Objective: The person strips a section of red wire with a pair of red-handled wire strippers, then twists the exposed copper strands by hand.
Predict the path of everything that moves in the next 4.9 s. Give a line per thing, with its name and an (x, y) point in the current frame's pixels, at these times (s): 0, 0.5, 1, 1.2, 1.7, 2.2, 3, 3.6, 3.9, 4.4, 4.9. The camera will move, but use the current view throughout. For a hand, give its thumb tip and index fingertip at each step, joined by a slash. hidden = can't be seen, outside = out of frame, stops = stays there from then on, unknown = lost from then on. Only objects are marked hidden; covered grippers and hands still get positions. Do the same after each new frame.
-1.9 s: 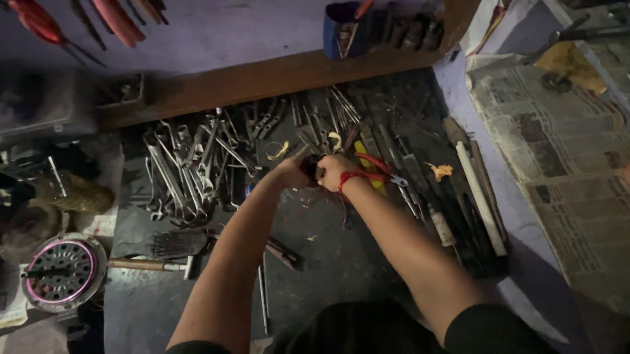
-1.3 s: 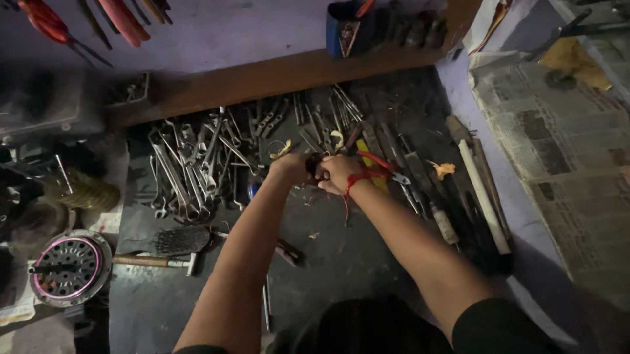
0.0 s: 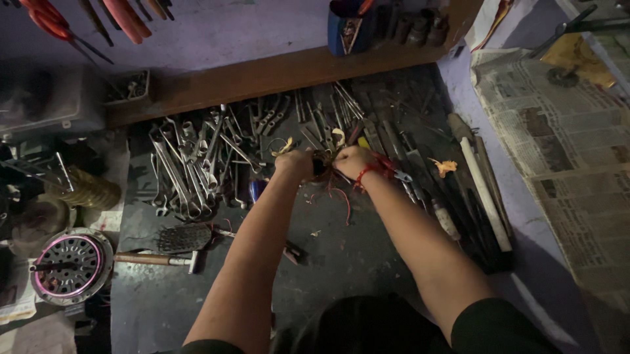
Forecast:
left hand: (308, 173)/(309, 150) (312, 166)/(309, 158) (310, 171)/(305, 155) (308, 168)/(306, 154) (319, 178)/(316, 169) (311, 179)/(318, 170) (310, 181)/(315, 173) (311, 181)/(314, 173) (315, 177)/(316, 176) (315, 169)/(316, 166) (316, 167)/(320, 167)
right hand: (336, 163)/(337, 162) (317, 164)/(317, 157) (321, 174)/(323, 172) (322, 174)/(322, 170) (321, 178)/(320, 161) (325, 180)/(323, 164) (324, 179)/(325, 168) (323, 181)/(324, 171) (326, 181)/(327, 175) (325, 165)/(326, 160) (327, 170)/(328, 164)

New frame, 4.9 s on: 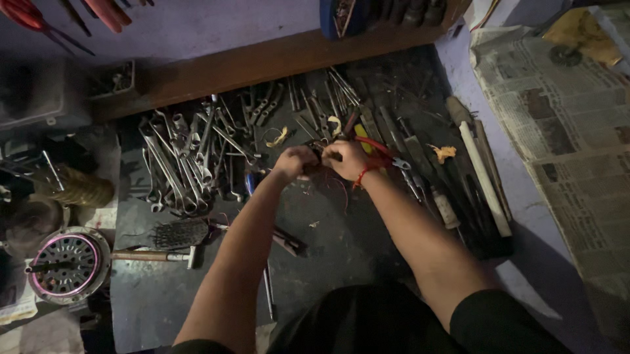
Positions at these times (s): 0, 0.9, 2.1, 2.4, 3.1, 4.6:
red-handled wire cutters: (385, 155) (385, 155) (340, 138) (335, 139) (333, 143) (375, 160)
right hand: (323, 161)/(324, 155) (320, 163)/(320, 157) (355, 127)/(352, 105) (349, 130)/(347, 108) (362, 105)/(352, 117) (374, 150)/(369, 144)

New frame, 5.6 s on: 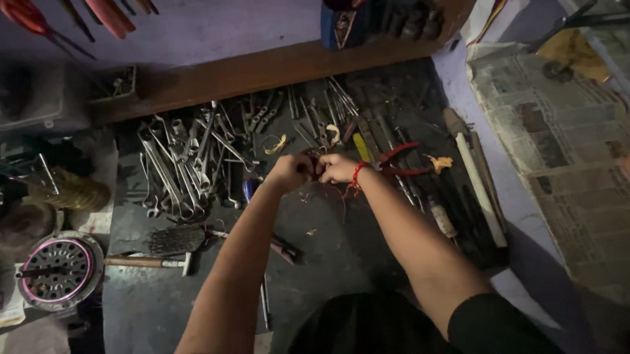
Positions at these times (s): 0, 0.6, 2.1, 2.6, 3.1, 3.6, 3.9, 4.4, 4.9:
left hand: (308, 176)/(311, 169) (310, 179)/(314, 171) (294, 182)/(285, 178) (313, 176)/(317, 169) (314, 174)/(315, 172) (314, 171)/(319, 170) (314, 167)/(313, 166) (308, 168)/(305, 165) (311, 172)/(308, 166)
right hand: (323, 181)/(321, 174) (331, 180)/(341, 173) (350, 155)/(359, 156) (320, 171)/(318, 163) (325, 175)/(319, 172) (323, 166)/(321, 163) (323, 166)/(321, 164) (324, 172)/(318, 169) (319, 171)/(318, 166)

